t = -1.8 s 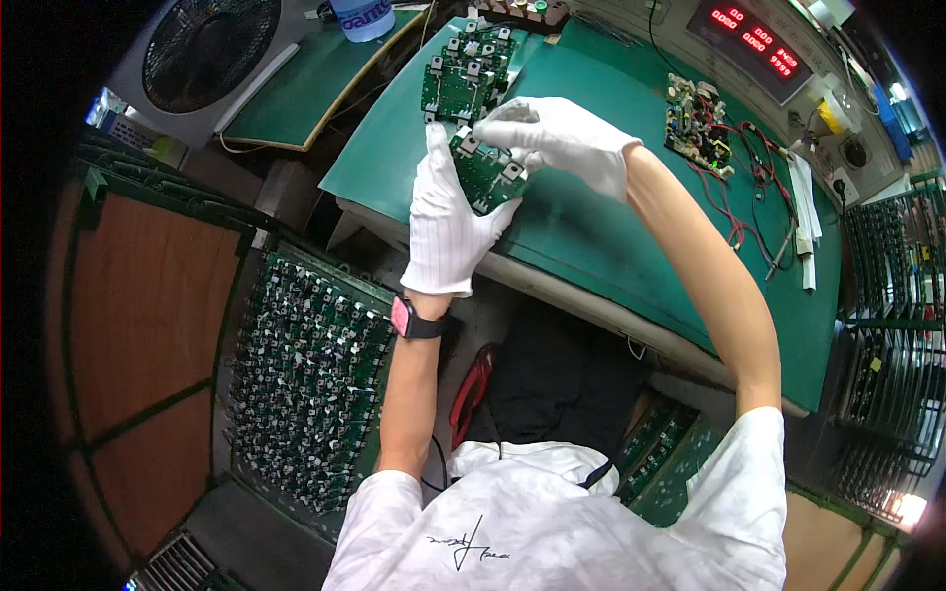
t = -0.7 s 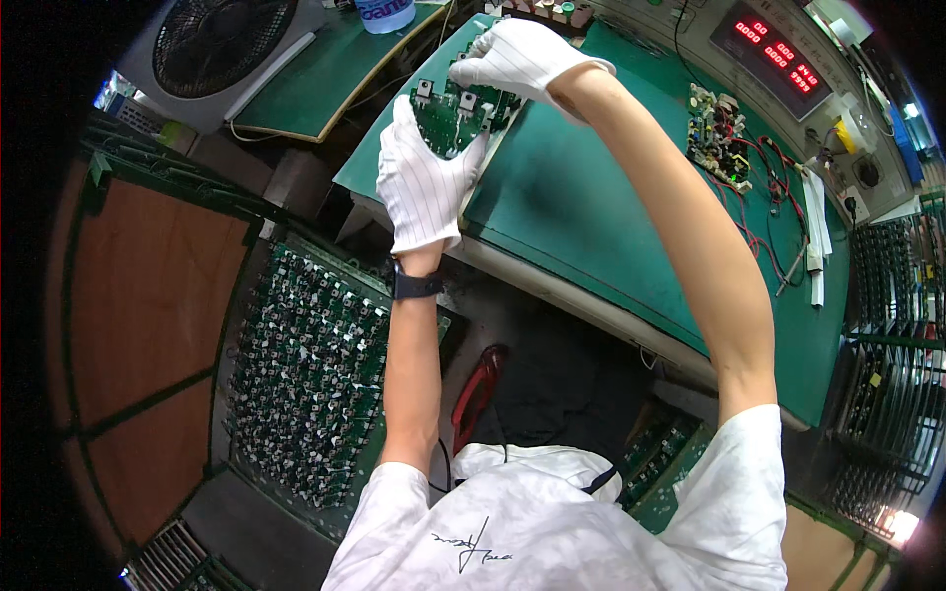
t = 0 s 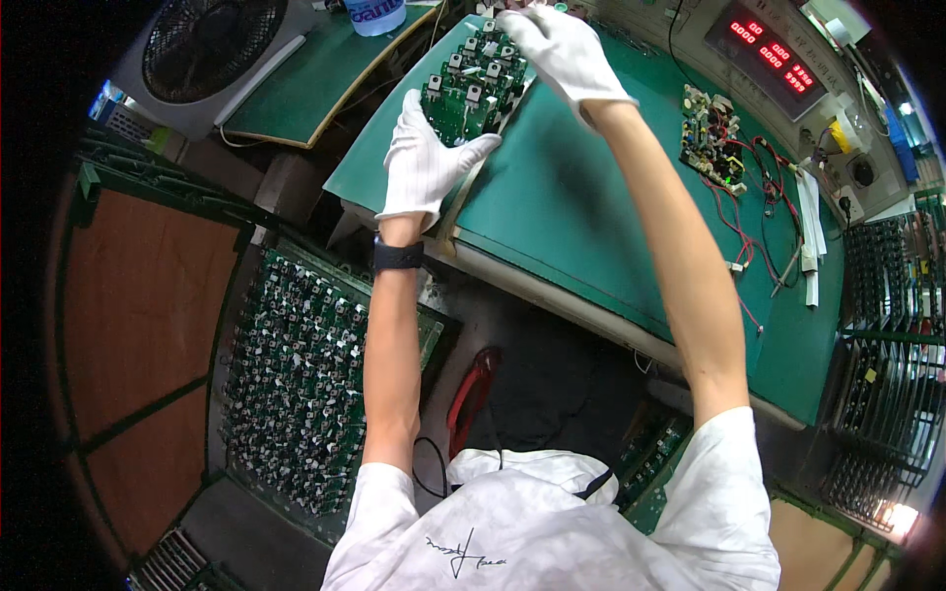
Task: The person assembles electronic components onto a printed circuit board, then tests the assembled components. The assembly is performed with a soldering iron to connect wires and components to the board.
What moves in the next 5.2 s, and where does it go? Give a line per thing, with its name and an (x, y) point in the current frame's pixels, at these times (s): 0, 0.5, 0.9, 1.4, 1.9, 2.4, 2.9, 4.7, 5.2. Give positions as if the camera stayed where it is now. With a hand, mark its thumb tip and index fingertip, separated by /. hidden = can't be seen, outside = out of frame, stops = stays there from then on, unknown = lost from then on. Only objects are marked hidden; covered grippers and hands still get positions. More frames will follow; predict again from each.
green circuit board with red capacitors: (461, 112) (456, 112) (460, 113) (461, 110) (449, 113) (442, 113) (460, 122) stops
left hand: (486, 142)/(403, 95) (484, 139)/(416, 92) (482, 138)/(415, 92) (476, 138)/(415, 94) (473, 135)/(404, 91) (464, 146)/(386, 94) (461, 95)/(459, 61) (444, 157)/(375, 103) (568, 206)/(562, 167)
right hand: (491, 31)/(502, 30) (523, 83)/(506, 89) (510, 95)/(496, 99) (513, 117)/(499, 113) (622, 315)/(596, 307) (603, 399)/(591, 393) (600, 409)/(594, 404) (578, 414)/(573, 408) (631, 456)/(627, 449)

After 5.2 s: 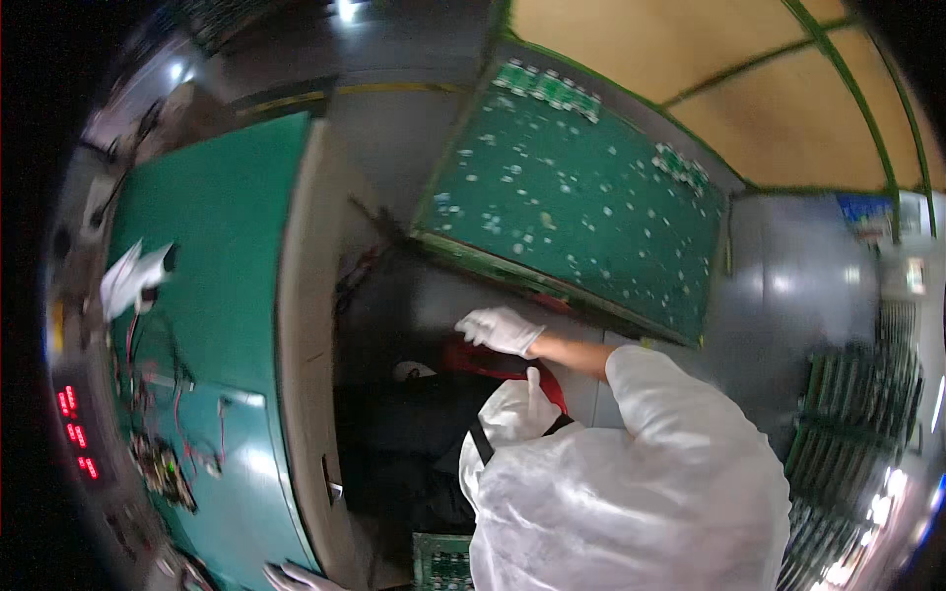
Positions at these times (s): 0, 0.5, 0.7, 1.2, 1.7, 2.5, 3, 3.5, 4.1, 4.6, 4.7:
green circuit board with red capacitors: (670, 163) (673, 161) (664, 158) (657, 161) (418, 390) (237, 575) (240, 536) (244, 540) stops
white connector with short red wires: (210, 483) (210, 483) (210, 483) (210, 483) (210, 483) (210, 483) (210, 483) (218, 482) (208, 522) stops
left hand: (281, 569)/(264, 570) (280, 578)/(267, 575) (278, 584)/(263, 582) (276, 585)/(256, 587) (492, 397)/(336, 383) (249, 557)/outside (230, 561)/(216, 557) (215, 539)/(205, 538) (234, 550)/(224, 548) (220, 544)/(214, 544) (219, 547)/(215, 550)
right hand: (466, 330)/(461, 331) (649, 171)/(670, 177) (642, 161)/(670, 168) (652, 168)/(644, 168) (468, 390)/(420, 330) (251, 539)/(224, 516) (207, 473)/(192, 473) (212, 473)/(204, 464) (208, 511)/(202, 508) stops

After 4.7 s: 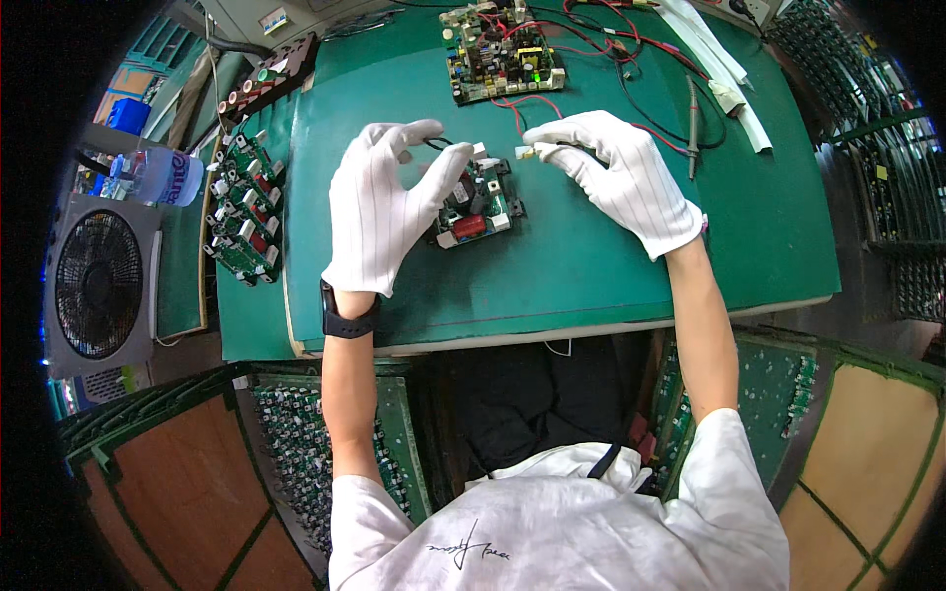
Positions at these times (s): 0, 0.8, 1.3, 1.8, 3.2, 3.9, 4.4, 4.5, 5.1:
green circuit board with red capacitors: (471, 202) (477, 204) (488, 197) (492, 194) (463, 192) stops
white connector with short red wires: (529, 152) (533, 160) (528, 174) (525, 175) (518, 148) stops
long red test wire with small plug: (637, 127) (637, 127) (637, 127) (637, 127) (637, 127) (528, 206) (382, 107) (385, 104) (414, 111)
gray oscilloscope probe with black cable: (693, 129) (693, 129) (693, 129) (693, 129) (693, 129) (762, 125) (582, 101) (580, 98) (566, 119)
left hand: (467, 156)/(435, 138) (486, 183)/(478, 168) (477, 181)/(497, 156) (478, 188)/(514, 161) (563, 303)/(583, 267) (566, 370)/(575, 360) (402, 163)/(394, 151) (404, 162)/(399, 148) (448, 190)/(439, 162)
right hand: (552, 156)/(541, 138) (554, 162)/(546, 146) (547, 176)/(538, 160) (544, 177)/(536, 170) (700, 113)/(711, 122) (768, 84)/(728, 86) (571, 96)/(565, 90) (575, 93)/(571, 88) (566, 115)/(555, 108)

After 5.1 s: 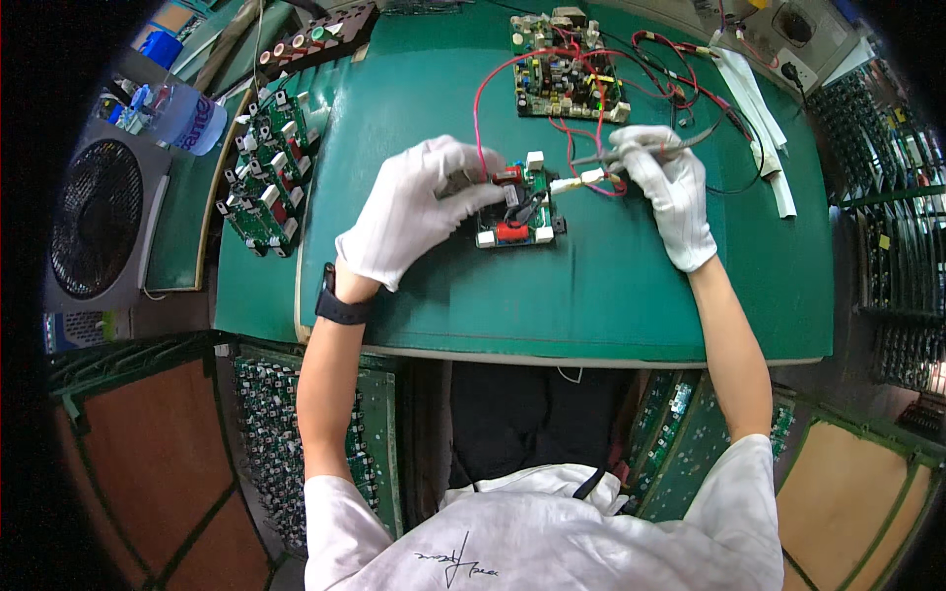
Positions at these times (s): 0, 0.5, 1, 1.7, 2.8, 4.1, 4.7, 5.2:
long red test wire with small plug: (477, 106) (451, 115) (468, 125) (465, 126) (484, 141) (456, 146) (457, 139) (463, 151)
gray oscilloscope probe with black cable: (628, 152) (591, 153) (609, 176) (606, 170) (616, 203) (532, 119) (509, 114) (512, 133)
left hand: (495, 197)/(491, 165) (475, 197)/(474, 179) (489, 217)/(477, 209) (488, 214)/(474, 203) (473, 206)/(458, 195) (471, 204)/(457, 192) (473, 200)/(456, 189) (478, 214)/(464, 207)
right hand: (628, 148)/(616, 137) (601, 154)/(582, 146) (601, 175)/(586, 168) (600, 171)/(585, 166) (607, 209)/(588, 203) (516, 125)/(510, 126) (496, 144)/(501, 135) (503, 157)/(511, 153)

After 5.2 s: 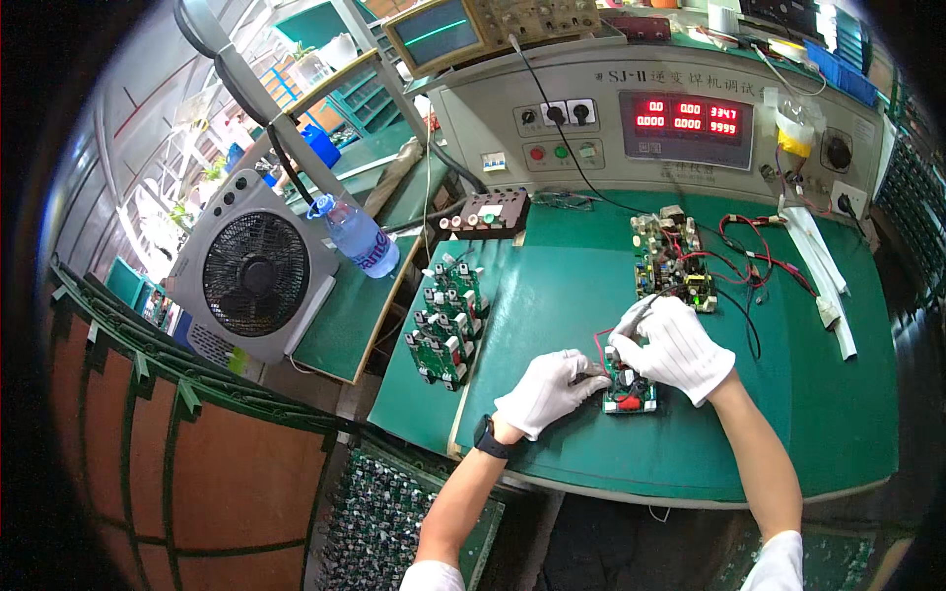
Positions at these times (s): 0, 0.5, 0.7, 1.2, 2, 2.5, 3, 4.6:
long red test wire with small plug: (597, 337) (600, 337) (601, 339) (586, 333) (597, 343) (594, 334) (594, 339) (716, 444)
gray oscilloscope probe with black cable: (631, 325) (632, 325) (634, 318) (652, 315) (625, 346) (624, 341) (624, 346) (785, 347)
left hand: (604, 385)/(594, 378) (605, 385)/(595, 376) (603, 380)/(590, 375) (595, 380)/(590, 368) (604, 385)/(594, 379) (600, 379)/(595, 372) (600, 384)/(596, 375) (652, 371)/(653, 361)
right hand: (624, 344)/(630, 341) (622, 345)/(633, 337) (623, 339)/(628, 333) (630, 326)/(629, 320) (622, 373)/(628, 363) (619, 370)/(624, 358) (623, 372)/(622, 363) (693, 359)/(691, 347)

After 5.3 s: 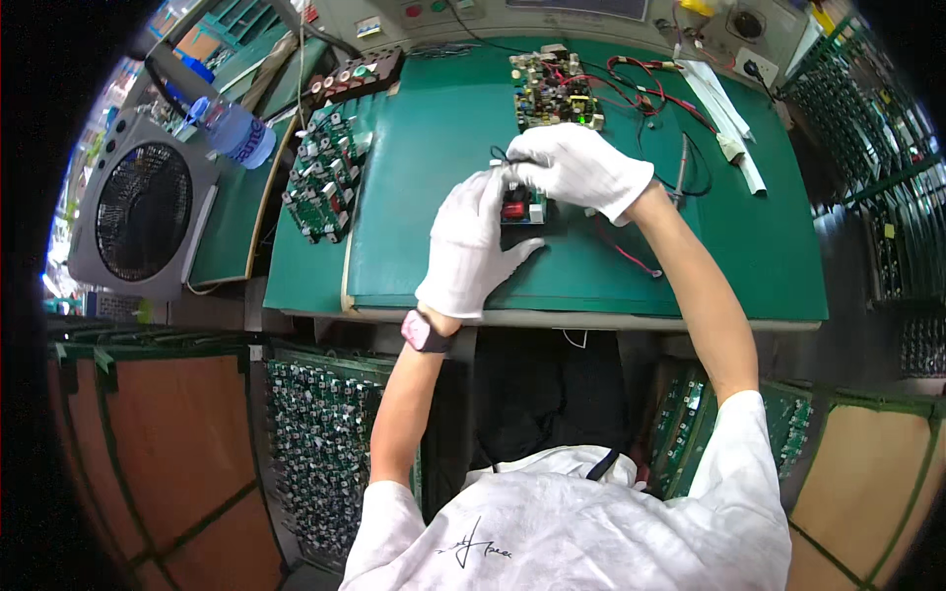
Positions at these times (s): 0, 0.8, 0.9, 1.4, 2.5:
green circuit board with red capacitors: (519, 199) (338, 275) (318, 276) (319, 242) (313, 236)
white connector with short red wires: (588, 184) (605, 204) stops
left hand: (525, 235)/(503, 170) (344, 263)/(320, 251) (328, 266)/(299, 255) (351, 244)/(276, 244) (346, 248)/(270, 239)
right hand: (512, 176)/(516, 163) (320, 254)/(326, 223) (306, 258)/(309, 230) (281, 242)/(305, 204) (488, 218)/(480, 216)

